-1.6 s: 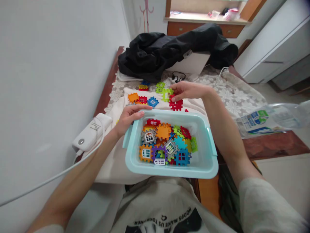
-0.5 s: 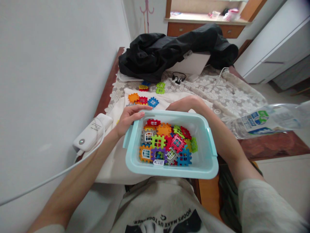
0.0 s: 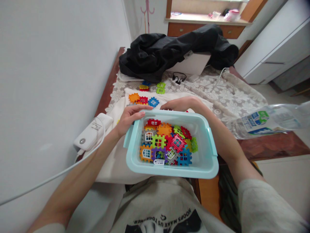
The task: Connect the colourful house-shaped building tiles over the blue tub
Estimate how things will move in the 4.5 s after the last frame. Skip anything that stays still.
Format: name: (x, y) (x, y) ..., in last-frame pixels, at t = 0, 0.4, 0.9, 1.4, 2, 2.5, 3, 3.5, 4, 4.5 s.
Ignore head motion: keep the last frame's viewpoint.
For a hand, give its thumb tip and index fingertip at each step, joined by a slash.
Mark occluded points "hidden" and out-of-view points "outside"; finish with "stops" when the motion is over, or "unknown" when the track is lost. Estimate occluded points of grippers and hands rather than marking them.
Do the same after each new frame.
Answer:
bunch of green, grey and orange tiles: hidden hidden (175, 100) (151, 137) stops
lime green window tile: hidden hidden hidden hidden hidden hidden hidden hidden (209, 107) (159, 127)

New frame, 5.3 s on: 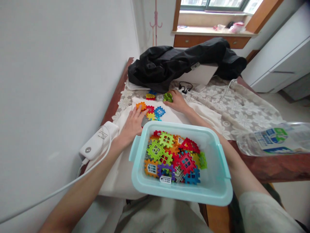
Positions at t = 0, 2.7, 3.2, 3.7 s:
lime green tile stack: (168, 97) (193, 173) stops
bunch of orange, red and blue tiles: (150, 109) (159, 106) (158, 104) (158, 103)
left hand: (150, 123)/(148, 110) (164, 107)/(165, 101) (164, 103)/(163, 100) (162, 98)/(162, 99)
right hand: (164, 102)/(166, 92) (196, 132)/(194, 128) (204, 104)/(181, 109) (161, 118)/(160, 105)

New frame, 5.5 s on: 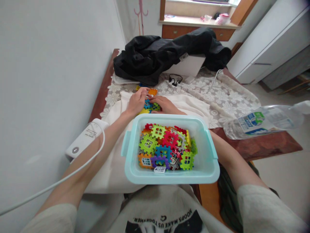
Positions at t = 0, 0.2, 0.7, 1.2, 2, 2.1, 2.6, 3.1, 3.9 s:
bunch of green and orange tiles: hidden hidden hidden hidden hidden hidden hidden (160, 107) (165, 90)
left hand: (146, 89)/(151, 91) (148, 89)/(152, 91) (151, 91)/(153, 93) (155, 98)/(156, 97) (157, 104)/(157, 96) (157, 104)/(157, 96) (157, 105)/(157, 96) (157, 108)/(157, 97) (157, 99)/(156, 96)
right hand: (149, 111)/(147, 104) (151, 111)/(150, 105) (154, 105)/(152, 102) (154, 104)/(152, 101) (157, 102)/(152, 100) (157, 103)/(152, 101) (157, 104)/(151, 101) (157, 104)/(152, 101) (166, 92)/(165, 92)

